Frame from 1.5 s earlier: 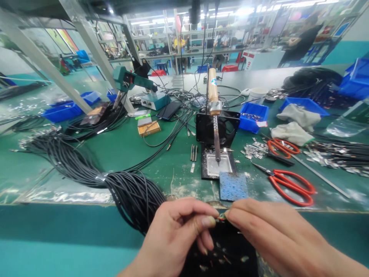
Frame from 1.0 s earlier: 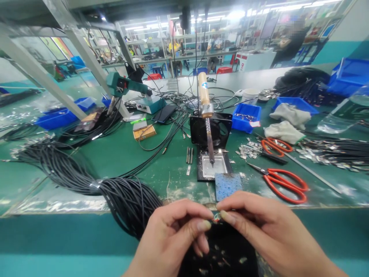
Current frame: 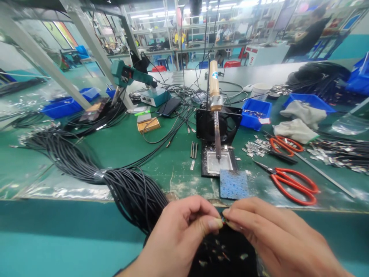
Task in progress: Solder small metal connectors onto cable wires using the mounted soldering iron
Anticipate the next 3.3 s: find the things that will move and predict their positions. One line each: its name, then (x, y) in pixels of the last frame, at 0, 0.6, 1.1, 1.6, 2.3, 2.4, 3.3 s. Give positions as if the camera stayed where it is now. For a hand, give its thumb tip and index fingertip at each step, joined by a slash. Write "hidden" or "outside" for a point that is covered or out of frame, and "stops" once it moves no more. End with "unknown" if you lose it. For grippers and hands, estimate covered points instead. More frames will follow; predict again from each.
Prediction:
right hand: (245, 224)/(225, 220) (250, 236)/(219, 219) (225, 209)/(220, 219) (242, 224)/(222, 221) (257, 253)/(225, 236) (261, 249)/(228, 234) (228, 220)/(230, 240)

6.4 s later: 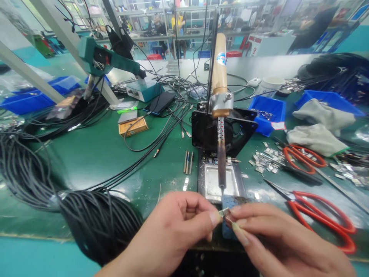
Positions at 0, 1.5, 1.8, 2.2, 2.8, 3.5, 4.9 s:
black cable with small metal connector: (223, 213) (225, 218) (225, 215) (225, 209) (225, 206) (226, 200) (223, 198)
thin silver solder wire: hidden (232, 225) (233, 222) (231, 216) (229, 212) (228, 206) (226, 205)
left hand: (227, 212)/(220, 232) (228, 221)/(222, 236) (226, 217)/(222, 233) (224, 212)/(220, 225) (224, 208)/(220, 221) (226, 201)/(220, 214) (224, 200)/(219, 211)

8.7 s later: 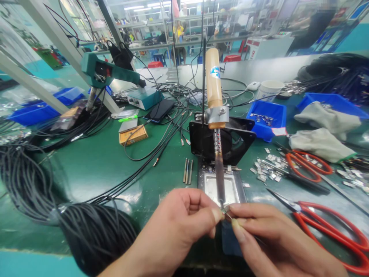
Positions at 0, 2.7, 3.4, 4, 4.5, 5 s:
black cable with small metal connector: (225, 209) outside outside outside outside outside
thin silver solder wire: (229, 217) outside outside outside outside outside

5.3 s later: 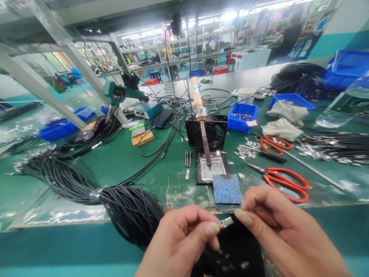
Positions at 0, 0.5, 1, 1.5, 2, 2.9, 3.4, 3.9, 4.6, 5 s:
black cable with small metal connector: (225, 223) (222, 232) (219, 220) (221, 222) (222, 225) (222, 224) (222, 221) (220, 217) (218, 199) (214, 185)
thin silver solder wire: hidden hidden hidden hidden (243, 226) (243, 229) (242, 226) (240, 221) (229, 196) (219, 186)
left hand: (221, 220)/(222, 235) (221, 223)/(223, 244) (223, 223)/(225, 223) (217, 219)/(225, 241) (224, 226)/(226, 237) (223, 224)/(228, 239) (222, 218)/(227, 235) (222, 216)/(225, 235) (218, 197)/(218, 214) (214, 185)/(215, 200)
right hand: (238, 210)/(242, 219) (223, 230)/(220, 236) (223, 222)/(224, 232) (238, 221)/(226, 216) (228, 222)/(219, 221) (227, 222)/(217, 216) (226, 219)/(215, 215) (226, 216)/(217, 213) (229, 198)/(232, 205) (223, 193)/(220, 189)

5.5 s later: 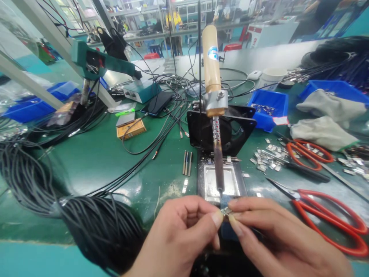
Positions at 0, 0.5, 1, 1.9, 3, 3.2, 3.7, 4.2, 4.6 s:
black cable with small metal connector: (225, 212) (225, 212) (225, 211) (224, 207) (224, 204) (224, 203) (224, 202) (224, 200) (224, 199)
thin silver solder wire: (229, 215) (229, 215) (230, 215) (250, 222) (253, 221) (253, 221) (253, 220) stops
left hand: (229, 208)/(226, 232) (229, 210)/(227, 234) (229, 211)/(226, 235) (225, 206)/(222, 231) (223, 204)/(222, 227) (224, 205)/(222, 228) (223, 202)/(222, 225) (224, 200)/(223, 223) (223, 196)/(221, 218)
right hand: (237, 226)/(235, 226) (237, 226)/(234, 225) (237, 227)/(234, 225) (234, 218)/(229, 218) (233, 214)/(229, 214) (234, 214)/(230, 214) (234, 215)/(230, 213) (234, 214)/(230, 214) (233, 210)/(229, 210)

